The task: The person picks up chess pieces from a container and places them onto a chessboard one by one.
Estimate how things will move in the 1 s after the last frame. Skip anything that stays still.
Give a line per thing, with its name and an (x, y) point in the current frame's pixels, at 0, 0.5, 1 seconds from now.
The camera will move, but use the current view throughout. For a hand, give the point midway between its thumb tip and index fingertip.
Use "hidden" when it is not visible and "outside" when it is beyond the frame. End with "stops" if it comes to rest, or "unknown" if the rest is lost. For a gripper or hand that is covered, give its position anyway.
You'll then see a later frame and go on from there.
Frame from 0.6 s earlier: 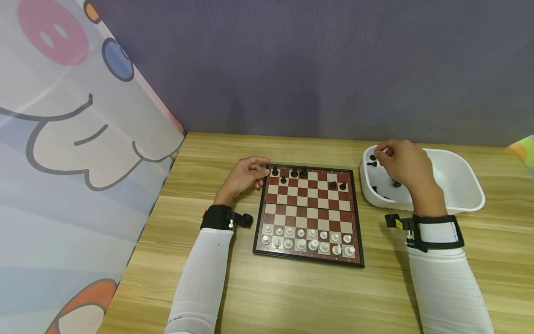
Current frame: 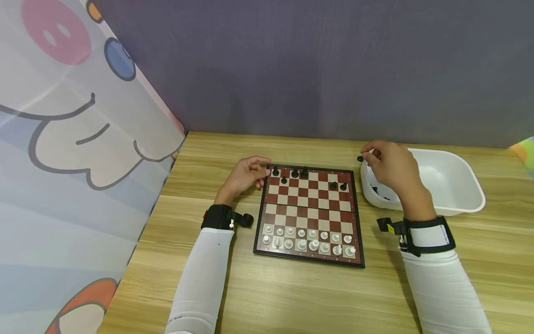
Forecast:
black chess pawn: (360, 158) (343, 163) (321, 175)
right hand: (368, 151) (347, 158) (323, 173)

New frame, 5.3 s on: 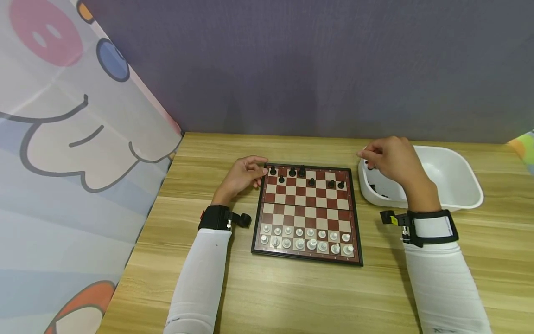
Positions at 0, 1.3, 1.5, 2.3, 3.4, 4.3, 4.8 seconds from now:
right hand: (365, 155) (377, 156) (375, 159) (375, 164) (374, 165) (380, 160) (383, 154)

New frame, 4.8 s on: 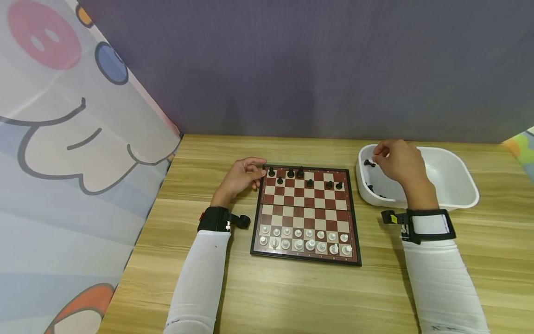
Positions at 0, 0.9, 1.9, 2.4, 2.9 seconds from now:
black chess pawn: (368, 164) (370, 153) (348, 148) (331, 152) (297, 160)
right hand: (380, 155) (381, 150) (356, 143) (337, 147) (301, 156)

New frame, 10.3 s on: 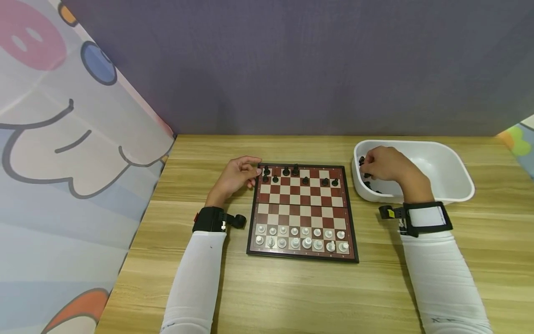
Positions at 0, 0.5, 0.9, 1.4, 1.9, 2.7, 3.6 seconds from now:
tall black chess piece: (367, 174) (369, 172) (370, 170) (369, 163) (368, 156) (336, 156) (312, 169)
right hand: (368, 170) (369, 165) (370, 162) (372, 154) (372, 144) (343, 149) (314, 164)

